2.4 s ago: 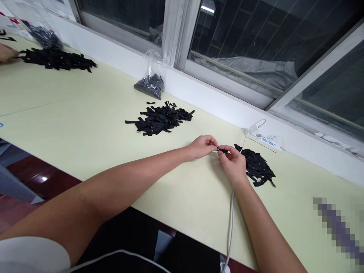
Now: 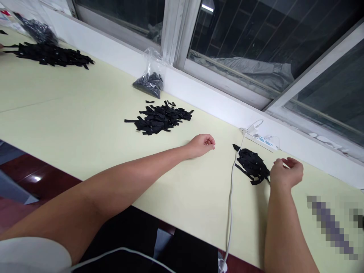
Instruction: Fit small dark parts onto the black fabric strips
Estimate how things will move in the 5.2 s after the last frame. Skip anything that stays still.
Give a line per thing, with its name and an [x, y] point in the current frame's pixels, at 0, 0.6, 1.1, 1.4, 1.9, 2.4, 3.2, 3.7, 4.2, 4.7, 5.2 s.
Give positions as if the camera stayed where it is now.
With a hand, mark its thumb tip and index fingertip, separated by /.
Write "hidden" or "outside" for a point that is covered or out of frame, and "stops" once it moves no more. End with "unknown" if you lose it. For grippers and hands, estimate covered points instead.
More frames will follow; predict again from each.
black fabric strip: hidden hidden [238, 152] [237, 152] [226, 151] [219, 146] [218, 148] [214, 147] stops
left hand: [214, 148]/[213, 147] [195, 136]/[187, 128] [200, 140]/[193, 131] [200, 138]/[195, 123] [222, 162]/[242, 139] [221, 154]/[225, 129] [218, 151]/[215, 151] [212, 151]/[211, 151] [211, 151]/[209, 157] [210, 150]/[208, 158] [209, 147]/[211, 153]
right hand: [277, 159]/[283, 156] [236, 149]/[238, 145] [232, 151]/[233, 147] [230, 151]/[232, 148] [224, 152]/[223, 140] [222, 150]/[221, 149] [220, 152]/[219, 150] [215, 155]/[212, 149] [215, 157]/[208, 156] [212, 156]/[206, 157] [214, 151]/[212, 149]

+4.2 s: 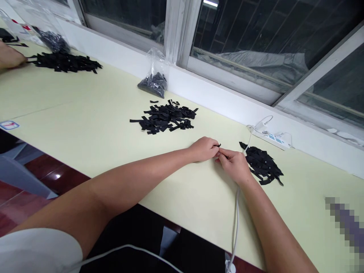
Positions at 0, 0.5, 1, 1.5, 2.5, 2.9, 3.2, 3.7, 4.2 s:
black fabric strip: [218, 146] [218, 147] [219, 147] [224, 147] [228, 145] stops
left hand: [216, 149]/[214, 156] [215, 148]/[213, 156] [214, 145]/[216, 152] [213, 142]/[217, 145] [213, 140]/[217, 139] [218, 143]/[222, 146] [220, 141]/[225, 144] [220, 139]/[226, 141] [222, 142]/[227, 144]
right hand: [220, 155]/[213, 154] [217, 154]/[211, 155] [219, 149]/[217, 147] [227, 148]/[225, 148] [229, 146]/[229, 147] [227, 148]/[227, 145] stops

